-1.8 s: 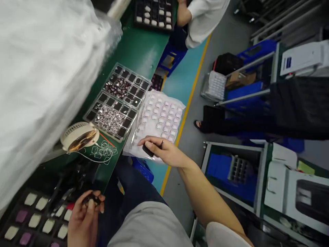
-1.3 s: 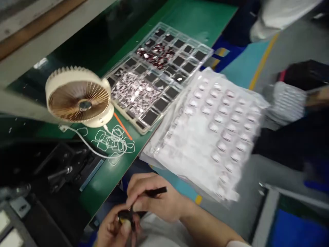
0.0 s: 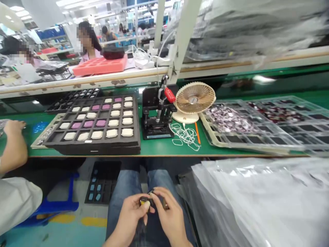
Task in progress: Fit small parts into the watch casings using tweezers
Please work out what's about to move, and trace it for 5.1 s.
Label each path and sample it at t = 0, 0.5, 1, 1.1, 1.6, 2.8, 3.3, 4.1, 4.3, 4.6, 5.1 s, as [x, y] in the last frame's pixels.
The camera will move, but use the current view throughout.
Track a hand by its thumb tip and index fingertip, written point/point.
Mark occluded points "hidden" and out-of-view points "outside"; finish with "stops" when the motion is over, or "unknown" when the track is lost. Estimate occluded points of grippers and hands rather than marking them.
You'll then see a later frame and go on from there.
black tweezers: [163, 204] [166, 195] [169, 188] [166, 186] [167, 187] [155, 193] [152, 190] [170, 171] [208, 145] [181, 110] [196, 79]
black watch casing with yellow interior: [145, 202] [149, 192] [144, 177] [143, 176] [144, 172] [142, 171] [144, 173] [154, 175] [162, 163] [163, 151] [163, 137]
black watch back cover: [153, 195] [159, 194] [157, 174] [153, 173] [149, 168] [144, 171] [146, 173] [155, 177] [163, 163] [163, 152] [164, 137]
red-handled press lever: [169, 95] [169, 95] [169, 95] [169, 95] [169, 95] [169, 95] [169, 95] [169, 95] [169, 95] [165, 96] [160, 63]
left hand: [151, 201]/[153, 197] [152, 193]/[153, 189] [144, 173]/[147, 172] [140, 169]/[145, 169] [141, 171]/[139, 162] [144, 175]/[139, 167] [142, 171]/[140, 166] [151, 177]/[155, 172] [162, 161]/[166, 154] [172, 138]/[172, 136] [165, 140]/[168, 137]
right hand: [154, 195]/[153, 194] [159, 200]/[153, 186] [158, 180]/[155, 173] [157, 179]/[154, 172] [153, 178]/[150, 171] [150, 181]/[143, 170] [147, 179]/[147, 179] [159, 167]/[164, 184] [187, 131]/[182, 141] [170, 103]/[167, 89] [182, 83]/[175, 81]

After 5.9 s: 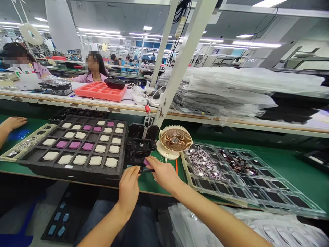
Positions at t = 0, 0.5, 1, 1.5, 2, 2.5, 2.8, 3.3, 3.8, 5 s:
black tweezers: [150, 172] [130, 175] [140, 134] [148, 104] [152, 156] [155, 159] [161, 148] [168, 152] [174, 156] [134, 167]
purple watch casing: [148, 163] [124, 162] [93, 136] stops
red-handled press lever: [148, 109] [148, 109] [148, 109] [150, 107] [145, 133] [147, 134] [153, 133] [146, 134] [152, 106] [152, 106]
right hand: [153, 167]/[145, 158] [124, 166]/[122, 158] [99, 133]/[99, 135] [142, 105]/[144, 106] [150, 148]/[144, 140] [151, 148]/[147, 139] [154, 134]/[149, 128] [147, 144]/[145, 140] [166, 145]/[163, 150] [126, 165]/[127, 161]

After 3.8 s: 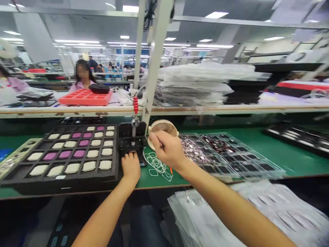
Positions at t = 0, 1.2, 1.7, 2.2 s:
black tweezers: [161, 145] [128, 164] [145, 170] [147, 172]
left hand: [134, 160]/[135, 154] [35, 146]/[40, 145] unknown
right hand: [153, 137]/[152, 142] [120, 164]/[121, 161] [146, 174]/[141, 173] [149, 178]/[141, 172]

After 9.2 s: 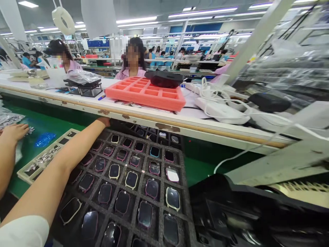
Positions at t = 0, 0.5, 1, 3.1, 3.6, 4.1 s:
foam tray of dark and purple-rimmed watch screens: hidden hidden [123, 201] hidden outside hidden
foam tray of cream-rimmed watch screens: hidden hidden hidden [107, 179] [105, 184] [103, 206]

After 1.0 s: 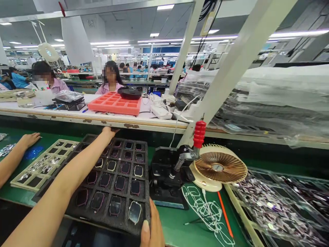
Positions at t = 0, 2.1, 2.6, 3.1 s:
foam tray of dark and purple-rimmed watch screens: [107, 177] hidden [117, 214] hidden
foam tray of cream-rimmed watch screens: hidden [95, 165] [93, 165] [93, 176]
left hand: [112, 118]/[114, 119] [61, 184]/[66, 178] [97, 201]/[102, 186] [79, 221]/[85, 218]

